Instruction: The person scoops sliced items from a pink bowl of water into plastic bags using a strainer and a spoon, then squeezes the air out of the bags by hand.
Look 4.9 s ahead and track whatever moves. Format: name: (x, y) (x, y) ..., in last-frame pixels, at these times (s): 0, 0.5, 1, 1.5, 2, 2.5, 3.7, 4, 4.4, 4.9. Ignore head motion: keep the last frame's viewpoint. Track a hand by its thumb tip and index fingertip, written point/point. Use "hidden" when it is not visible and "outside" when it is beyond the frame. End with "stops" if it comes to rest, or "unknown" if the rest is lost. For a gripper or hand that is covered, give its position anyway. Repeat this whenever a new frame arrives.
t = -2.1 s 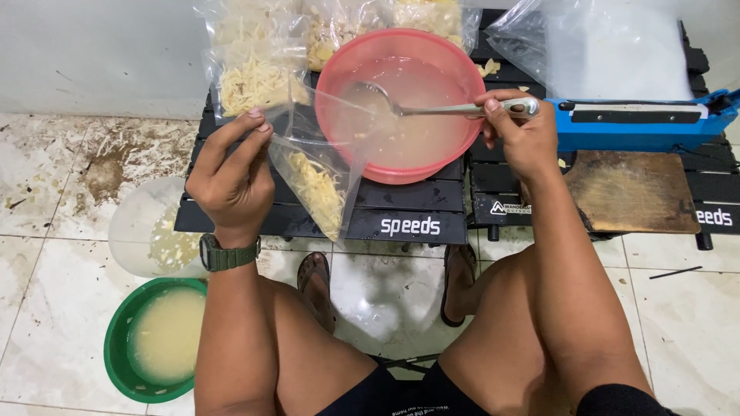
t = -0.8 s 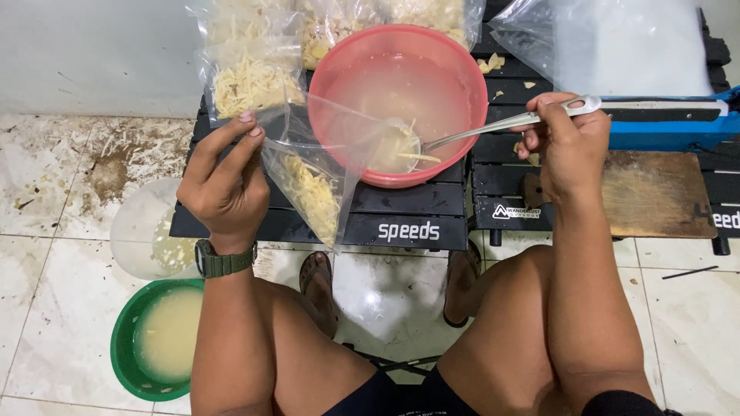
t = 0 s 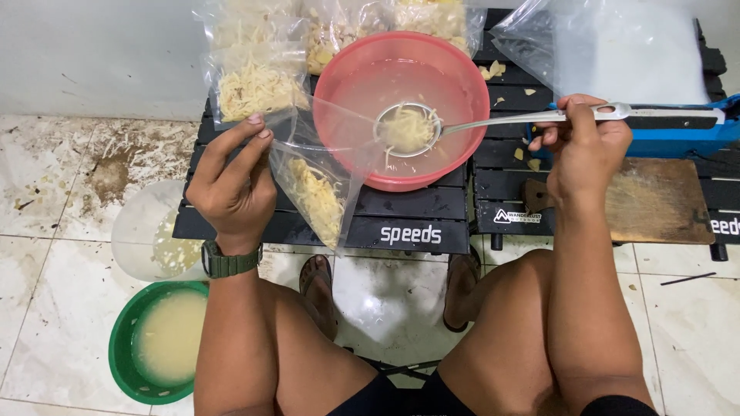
metal mesh strainer with long handle: (474, 124) (460, 128) (453, 120) (465, 120) (475, 107) (487, 97) (494, 104) (493, 110) (489, 113) (482, 108)
clear plastic bag partly filled with yellow strips: (318, 177) (320, 177) (319, 178) (318, 177) (319, 178) (319, 178) (320, 178) (325, 175) (330, 180) (334, 181)
left hand: (259, 137)/(268, 135) (266, 136)/(275, 133) (266, 136)/(276, 133) (260, 137)/(271, 133) (260, 136)/(270, 133) (259, 136)/(268, 134) (265, 136)/(273, 132) (280, 137)/(286, 130) (301, 144)/(311, 141) (304, 143)/(319, 145)
right hand: (572, 101)/(562, 111) (547, 107)/(535, 110) (541, 104)/(530, 108) (556, 98)/(547, 106) (574, 95)/(564, 102) (579, 94)/(565, 103) (599, 112)/(591, 116) (591, 124)/(585, 125) (591, 131)/(584, 133) (585, 125)/(574, 127)

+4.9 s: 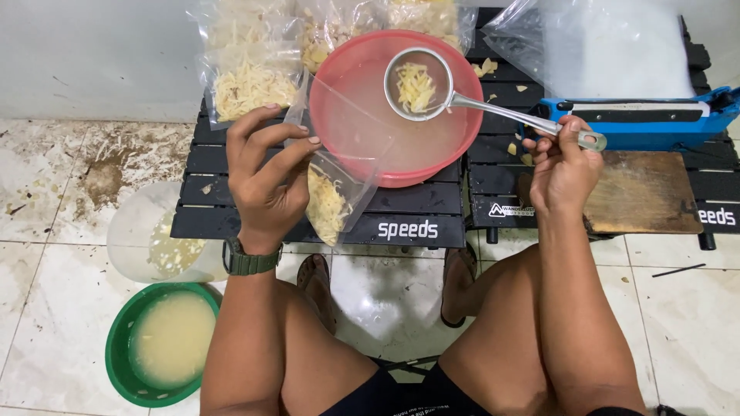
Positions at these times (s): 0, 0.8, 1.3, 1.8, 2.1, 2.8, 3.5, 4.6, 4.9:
metal mesh strainer with long handle: (474, 104) (480, 97) (485, 95) (486, 93) (492, 93) (412, 142) (386, 164) stops
left hand: (301, 139)/(316, 141) (299, 140)/(316, 140) (298, 140)/(316, 140) (297, 139)/(317, 140) (298, 140)/(316, 140) (296, 138)/(307, 139) (290, 137)/(300, 142) (271, 133)/(277, 111) (273, 129)/(278, 114)
right hand: (574, 119)/(563, 122) (577, 116)/(567, 118) (583, 114)/(573, 118) (584, 114)/(574, 119) (587, 115)/(579, 117) (524, 220)/(526, 223) (466, 254)/(461, 253) (473, 241)/(466, 245) (464, 238)/(459, 242)

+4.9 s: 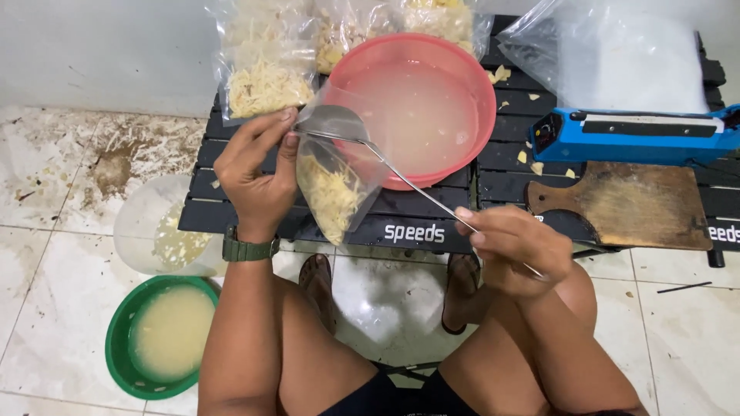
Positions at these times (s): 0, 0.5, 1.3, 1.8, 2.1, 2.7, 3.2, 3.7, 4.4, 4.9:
metal mesh strainer with long handle: (393, 169) (452, 125) (460, 105) (461, 137) (435, 132) (462, 117) (455, 124) (463, 128) (461, 123) (476, 115)
left hand: (287, 126)/(292, 111) (290, 128)/(291, 116) (284, 129)/(285, 120) stops
right hand: (472, 242)/(467, 246) (591, 178)/(580, 172) (493, 123)/(486, 122) (536, 115)/(521, 124) (510, 117)/(496, 120) (552, 118)/(542, 116) (542, 120)/(534, 121) (551, 121)/(546, 120) (548, 120)/(542, 120) (580, 118)/(568, 123)

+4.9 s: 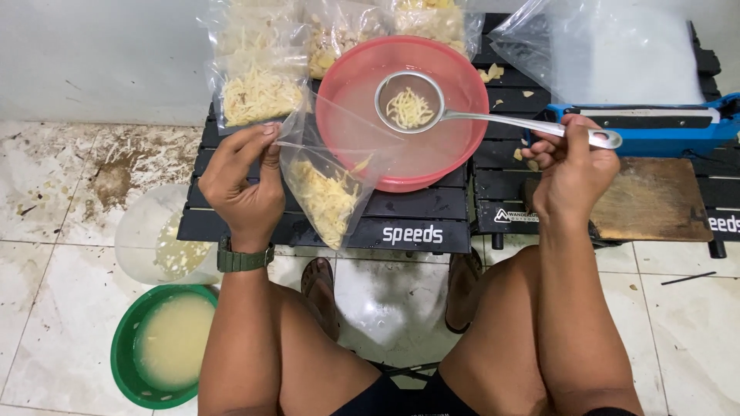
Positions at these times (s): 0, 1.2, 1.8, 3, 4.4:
metal mesh strainer with long handle: (472, 117) (465, 103) (466, 102) (471, 102) (496, 78)
clear plastic bag partly filled with yellow strips: (330, 178) (346, 182) (349, 189) (336, 188) (334, 187)
left hand: (275, 137)/(276, 131) (326, 142)/(334, 126) (345, 134)/(356, 128) (315, 149)/(326, 163) (305, 146)/(327, 157)
right hand: (576, 116)/(564, 122) (568, 130)/(554, 125) (568, 133)/(554, 127) (573, 138)/(559, 135) (608, 133)/(593, 128)

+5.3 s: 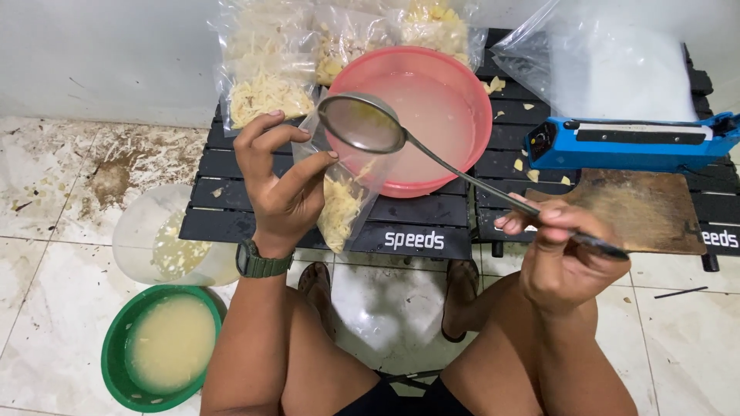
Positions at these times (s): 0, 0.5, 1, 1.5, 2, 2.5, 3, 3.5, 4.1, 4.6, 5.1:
metal mesh strainer with long handle: (439, 161) (391, 187) (391, 184) (390, 181) (389, 178) (399, 157) (380, 156) (390, 149) (476, 111) (433, 121) (433, 157)
clear plastic bag partly filled with yellow strips: (341, 188) (339, 194) (341, 194) (340, 194) (338, 196) (333, 195) (318, 202) (317, 198) (322, 194) stops
left hand: (308, 148)/(333, 155) (319, 147)/(329, 157) (326, 146)/(338, 155) (323, 144)/(335, 155) (317, 144)/(332, 156) (310, 153)/(319, 155) (302, 160)/(308, 162) (300, 160)/(305, 160) (298, 157)/(303, 156) (291, 154)/(295, 162) (286, 154)/(295, 154)
right hand: (550, 224)/(547, 220) (470, 264)/(463, 265) (477, 254)/(465, 253) (476, 248)/(465, 247) (477, 235)/(466, 238) (501, 203)/(478, 185) (512, 194)/(460, 179) (519, 192)/(467, 173) (547, 144)/(532, 121) (489, 127)/(479, 119) (517, 150)/(501, 148)

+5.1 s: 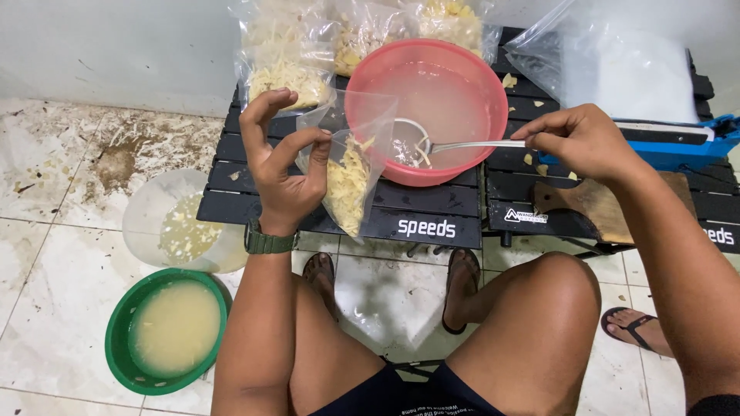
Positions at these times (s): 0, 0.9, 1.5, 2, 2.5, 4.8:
clear plastic bag partly filled with yellow strips: (350, 170) (351, 168) (351, 169) (351, 169) (349, 169) (250, 113)
left hand: (320, 131)/(328, 132) (319, 129)/(326, 130) (319, 128)/(326, 130) (322, 129)/(329, 129) (319, 130)/(327, 130) (232, 104)/(222, 86)

